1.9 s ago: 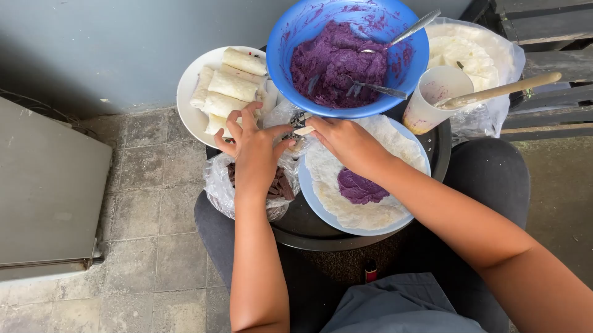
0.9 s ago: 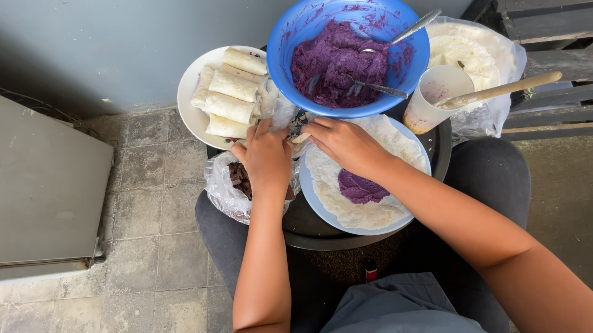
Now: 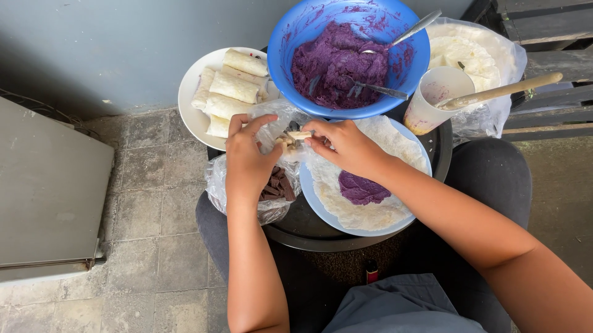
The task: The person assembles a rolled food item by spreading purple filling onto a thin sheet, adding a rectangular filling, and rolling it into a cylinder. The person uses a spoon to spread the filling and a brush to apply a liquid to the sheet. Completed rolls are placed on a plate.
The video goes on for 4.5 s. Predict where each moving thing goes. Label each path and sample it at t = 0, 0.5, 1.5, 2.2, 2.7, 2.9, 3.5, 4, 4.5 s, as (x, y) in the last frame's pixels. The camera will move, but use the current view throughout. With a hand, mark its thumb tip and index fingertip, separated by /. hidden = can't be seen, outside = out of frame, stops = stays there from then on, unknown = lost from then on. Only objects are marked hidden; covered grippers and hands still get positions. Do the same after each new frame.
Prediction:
pale cheese sticks: (299, 135) (301, 136) (296, 140) (302, 136) (321, 120) (334, 135) (364, 178) (367, 188) (368, 189)
clear plastic bag of cheese: (284, 135) (286, 135) (290, 141) (291, 143) (289, 137) (293, 137) (294, 130) stops
left hand: (275, 147)/(276, 120) (284, 157)/(288, 121) (284, 141)/(292, 102) (306, 145)/(296, 100) (280, 145)/(283, 105) (289, 126)/(298, 92) (357, 182)/(361, 167) (353, 176)/(357, 169) (361, 199)/(363, 188)
right hand: (310, 139)/(308, 136) (313, 140)/(308, 136) (305, 143)/(297, 137) (304, 146)/(307, 135) (321, 129)/(318, 115) (338, 143)/(329, 128) (368, 185)/(361, 180) (379, 185)/(385, 186) (383, 189)/(377, 191)

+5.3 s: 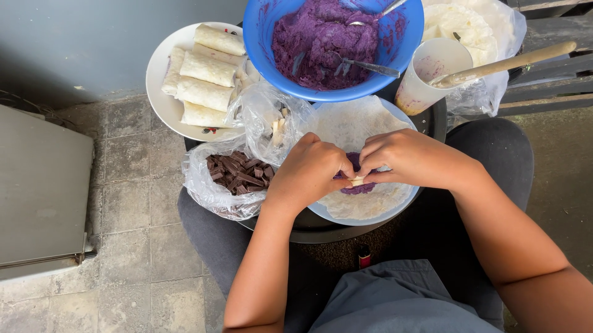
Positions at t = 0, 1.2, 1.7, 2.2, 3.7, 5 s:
thin wrapper with purple filling: (356, 162) (356, 162) (356, 162) (356, 162) (353, 149) (351, 150)
left hand: (348, 184)/(351, 178) (347, 183)/(352, 180) (349, 186)/(355, 179) (334, 155)/(344, 140) (338, 152)/(342, 151) (332, 175)/(340, 143)
right hand: (369, 179)/(373, 183) (372, 176)/(369, 185) (369, 181)/(368, 185) (375, 215)/(384, 198) (360, 166)/(350, 143) (361, 167)/(351, 145)

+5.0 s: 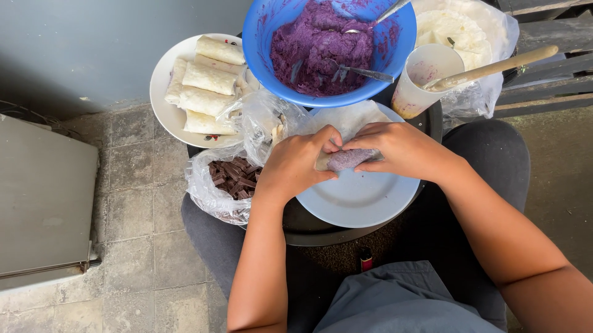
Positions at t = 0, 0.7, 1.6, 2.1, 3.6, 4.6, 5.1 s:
clear plastic bag of cheese: (269, 122) (269, 122) (269, 122) (269, 122) (264, 107) (265, 115) (265, 115)
thin wrapper with purple filling: (349, 154) (350, 154) (349, 155) (357, 141) (346, 145) stops
left hand: (331, 179)/(337, 148) (325, 167)/(335, 146) (313, 180)/(322, 155) (296, 150)/(301, 137) (273, 144)/(294, 124) (312, 190)/(318, 163) (315, 167)/(326, 160)
right hand: (359, 170)/(349, 149) (357, 176)/(341, 147) (356, 174)/(342, 150) (312, 171)/(313, 164) (340, 172)/(331, 156) (343, 172)/(337, 155) (345, 168)/(340, 150)

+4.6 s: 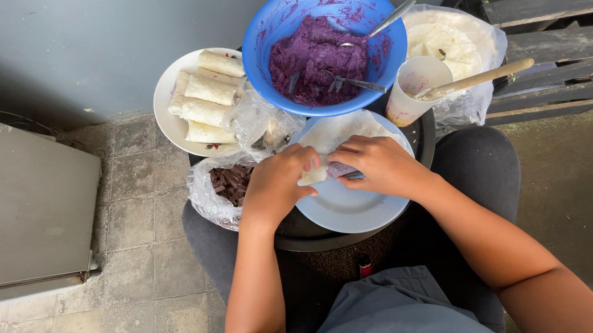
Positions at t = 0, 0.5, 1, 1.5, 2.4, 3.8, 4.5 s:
thin wrapper with purple filling: (343, 154) (343, 153) (342, 153) (343, 154) (343, 154) (353, 153) (363, 154)
left hand: (310, 196)/(315, 170) (313, 173)/(323, 167) (304, 186)/(306, 163) (314, 175)/(304, 171) (322, 172)/(298, 165) (348, 186)/(359, 155) (352, 183)/(356, 148)
right hand: (339, 179)/(333, 162) (342, 174)/(336, 157) (338, 181)/(330, 163) (340, 176)/(333, 163) (341, 181)/(329, 164) (374, 166)/(370, 166) (376, 188)/(383, 178)

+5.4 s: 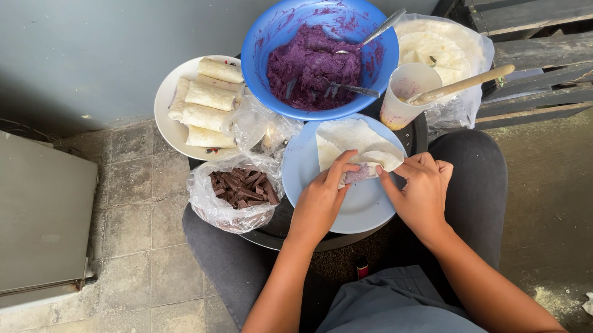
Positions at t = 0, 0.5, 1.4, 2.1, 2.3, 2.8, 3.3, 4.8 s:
thin wrapper with purple filling: (357, 157) (356, 157) (348, 159) stops
left hand: (346, 188)/(355, 152) (347, 189)/(358, 154) (324, 180)/(313, 172) (341, 186)/(336, 175) (341, 184)/(346, 174) (344, 189)/(347, 177) (335, 187)/(339, 180) (337, 186)/(339, 183)
right hand: (381, 169)/(387, 175) (381, 164)/(393, 183) (378, 171)/(385, 175) (369, 177)/(364, 172) (371, 176)/(365, 173) (364, 183)/(360, 184) (363, 182)/(358, 182) (364, 181)/(366, 181)

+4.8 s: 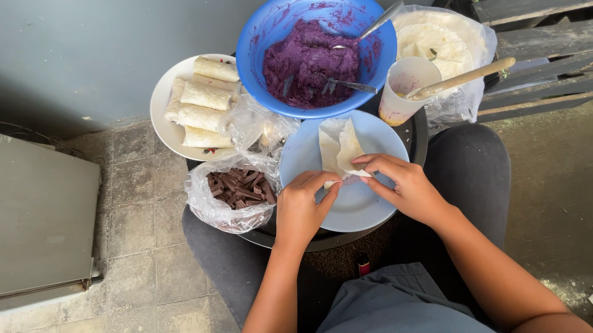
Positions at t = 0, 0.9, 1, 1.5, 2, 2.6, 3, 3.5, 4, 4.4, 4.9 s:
wooden-handled brush: (461, 79) (461, 79) (461, 79) (461, 79) (461, 79) (461, 79) (461, 79) (461, 79) (461, 79) (461, 79) (475, 86)
left hand: (335, 184)/(337, 182) (342, 192)/(343, 160) (343, 192)/(341, 156) (342, 188)/(341, 147) (335, 166)/(328, 135) (327, 150)/(328, 128) (316, 141)/(324, 131) (312, 145)/(318, 132) (311, 144)/(318, 131) (314, 145)/(319, 136) (332, 157)/(338, 152)
right hand: (363, 179)/(364, 179) (357, 192)/(349, 183) (357, 193)/(348, 181) (364, 183)/(356, 169) (359, 155)/(338, 151) (351, 144)/(344, 140) (351, 157)/(343, 140) (354, 164)/(347, 139) (341, 178)/(342, 159) (433, 93)/(504, 64) (474, 86)/(477, 82)

